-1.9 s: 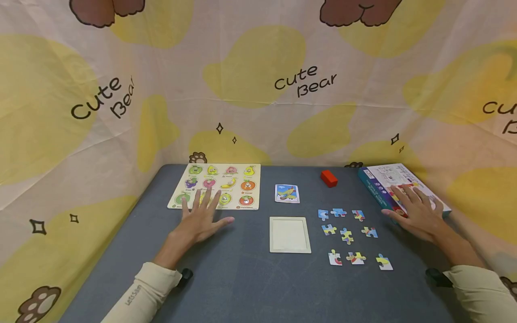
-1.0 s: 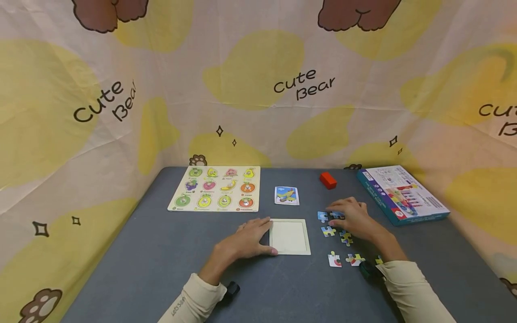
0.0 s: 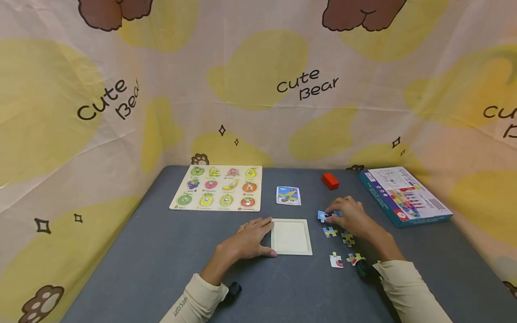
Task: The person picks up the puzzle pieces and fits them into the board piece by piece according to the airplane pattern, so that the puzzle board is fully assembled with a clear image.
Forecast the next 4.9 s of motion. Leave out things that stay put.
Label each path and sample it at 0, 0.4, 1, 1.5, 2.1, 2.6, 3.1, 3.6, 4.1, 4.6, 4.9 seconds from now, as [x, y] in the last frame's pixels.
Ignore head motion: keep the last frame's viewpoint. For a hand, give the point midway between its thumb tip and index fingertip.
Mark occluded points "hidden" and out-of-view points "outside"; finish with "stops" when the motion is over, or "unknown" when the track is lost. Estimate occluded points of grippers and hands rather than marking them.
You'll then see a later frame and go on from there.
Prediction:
blue corner puzzle piece: [322, 216] [301, 223] [280, 227] stops
right hand: [322, 218] [301, 224] [281, 228] [279, 227] [279, 226] [281, 226] [306, 219] [336, 217] stops

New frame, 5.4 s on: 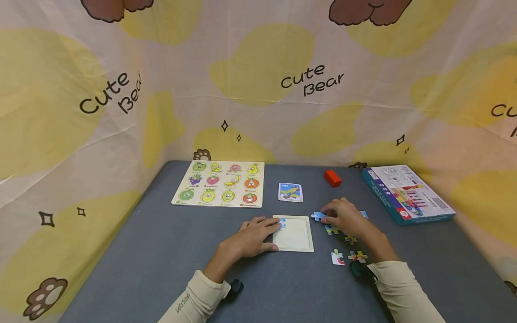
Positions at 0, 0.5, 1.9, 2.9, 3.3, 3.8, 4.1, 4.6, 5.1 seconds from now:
blue edge puzzle piece: [318, 215] [298, 220] [289, 222] [289, 222] [291, 221] stops
right hand: [318, 218] [299, 223] [288, 225] [289, 225] [289, 226] [316, 217] [339, 217] [359, 216] [361, 218]

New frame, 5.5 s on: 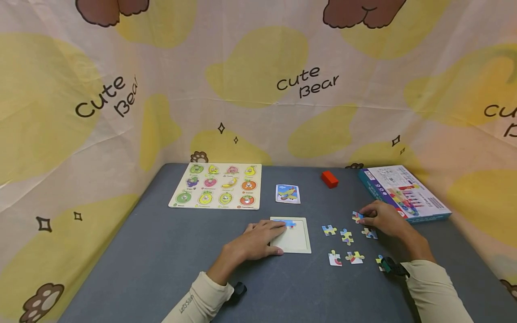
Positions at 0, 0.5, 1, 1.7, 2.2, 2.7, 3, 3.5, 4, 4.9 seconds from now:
blue and red corner puzzle piece: [358, 217] [357, 216] [333, 217] [301, 224] stops
right hand: [357, 220] [355, 219] [333, 220] [301, 225] [297, 226] [296, 226] [296, 226] [296, 226] [298, 223] [329, 234]

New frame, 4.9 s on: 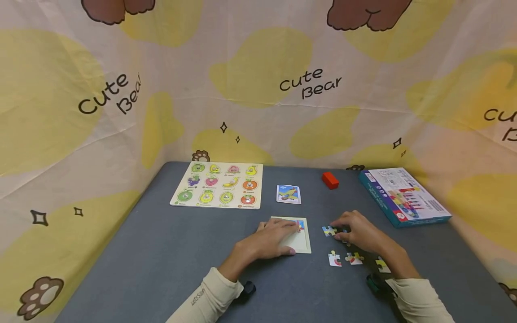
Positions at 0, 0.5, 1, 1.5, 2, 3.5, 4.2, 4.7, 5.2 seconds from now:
blue and yellow edge puzzle piece: [329, 231] [329, 231] [325, 231] [299, 230] [282, 233] stops
left hand: [294, 240] [274, 237] [272, 238] [271, 237] [271, 237] [272, 238] [274, 242] stops
right hand: [330, 235] [328, 235] [324, 235] [302, 231] [284, 235] [279, 236] [278, 236] [285, 236] [320, 230]

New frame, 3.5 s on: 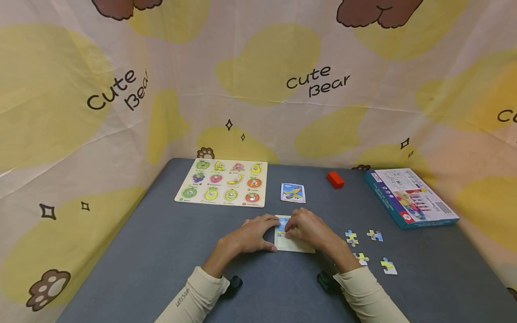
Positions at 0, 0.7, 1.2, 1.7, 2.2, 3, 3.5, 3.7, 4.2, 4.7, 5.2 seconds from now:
yellow and blue center puzzle piece: [351, 238] [351, 238] [351, 238] [351, 238] [351, 237] [352, 237] [340, 234] [330, 232] [305, 234] [295, 233] [294, 233]
right hand: [283, 235] [283, 235] [290, 235] [324, 230] [348, 239] [352, 242] [339, 239] [328, 236] [305, 235] [295, 235] [291, 234]

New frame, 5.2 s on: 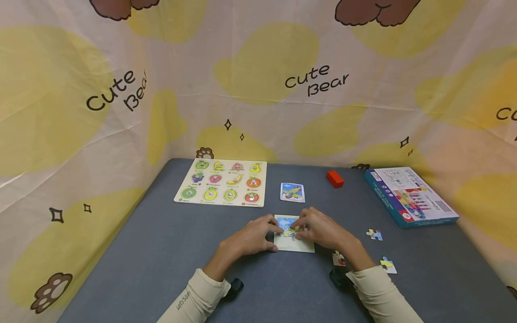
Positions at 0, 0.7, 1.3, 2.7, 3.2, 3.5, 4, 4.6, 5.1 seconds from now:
blue edge puzzle piece with yellow tab: hidden hidden hidden [373, 233] [375, 234] [375, 235] [374, 235] [348, 231] [318, 228]
right hand: [291, 234] [291, 236] [292, 234] [364, 233] [374, 238] [375, 239] [373, 239] [346, 236] [318, 232]

